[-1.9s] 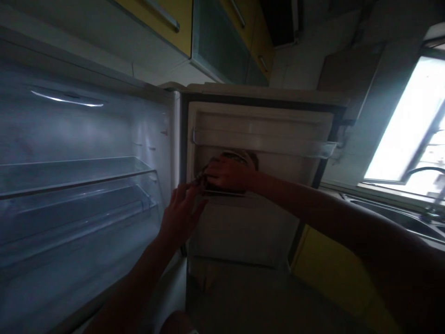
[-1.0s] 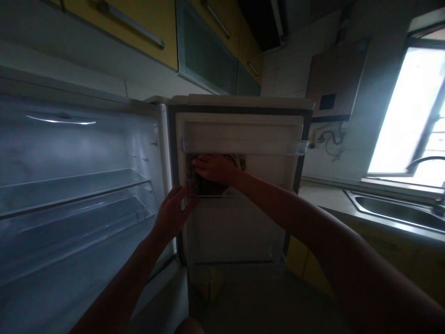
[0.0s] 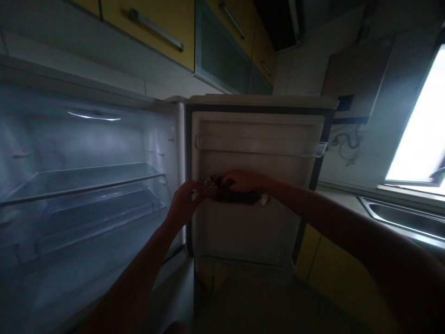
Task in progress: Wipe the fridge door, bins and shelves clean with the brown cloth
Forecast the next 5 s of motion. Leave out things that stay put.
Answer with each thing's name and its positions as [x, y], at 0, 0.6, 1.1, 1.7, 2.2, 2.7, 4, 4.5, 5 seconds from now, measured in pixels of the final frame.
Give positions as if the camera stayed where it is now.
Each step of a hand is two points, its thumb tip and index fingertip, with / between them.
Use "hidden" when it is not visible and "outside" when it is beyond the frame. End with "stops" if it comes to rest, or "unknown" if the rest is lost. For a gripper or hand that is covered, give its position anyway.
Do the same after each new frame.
brown patterned cloth: [235, 191] [237, 196] [239, 197] [254, 189] [267, 195] [277, 198] [226, 189] [235, 190] [251, 189]
right hand: [230, 189]/[222, 191] [227, 192]/[216, 196] [221, 190]/[220, 197] [217, 185]/[230, 191] [242, 187]/[240, 194] [249, 191]/[259, 189] [212, 178]/[216, 187] [233, 187]/[225, 182] [230, 194]/[237, 188]

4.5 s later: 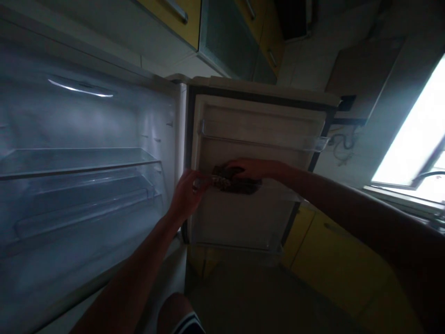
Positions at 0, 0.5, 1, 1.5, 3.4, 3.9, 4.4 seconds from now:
brown patterned cloth: [235, 181] [251, 181] [202, 158] [254, 164] [303, 227] [259, 213] [225, 202]
white fridge door with clear bins: [254, 174] [252, 174] [253, 176] [253, 179] [258, 180] [257, 179] [263, 183]
left hand: [210, 182]/[207, 179] [212, 181]/[208, 179] [209, 181]/[206, 180] [209, 183]/[207, 180] [208, 187]/[202, 186] [208, 189]/[202, 187] [203, 189]/[203, 184]
right hand: [233, 179]/[225, 173] [229, 186]/[236, 180] [208, 165]/[198, 163] [257, 168]/[249, 168] [280, 223]/[300, 223] unknown

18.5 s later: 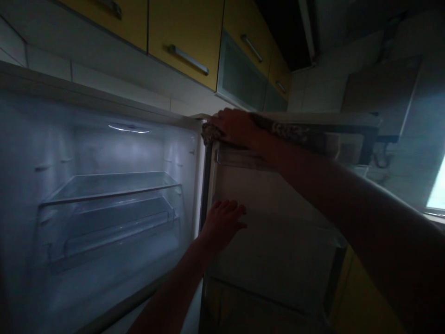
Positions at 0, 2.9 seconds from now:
brown patterned cloth: [261, 134] [331, 261]
white fridge door with clear bins: [278, 218] [265, 206]
right hand: [216, 130]/[212, 114] [325, 227]/[328, 224]

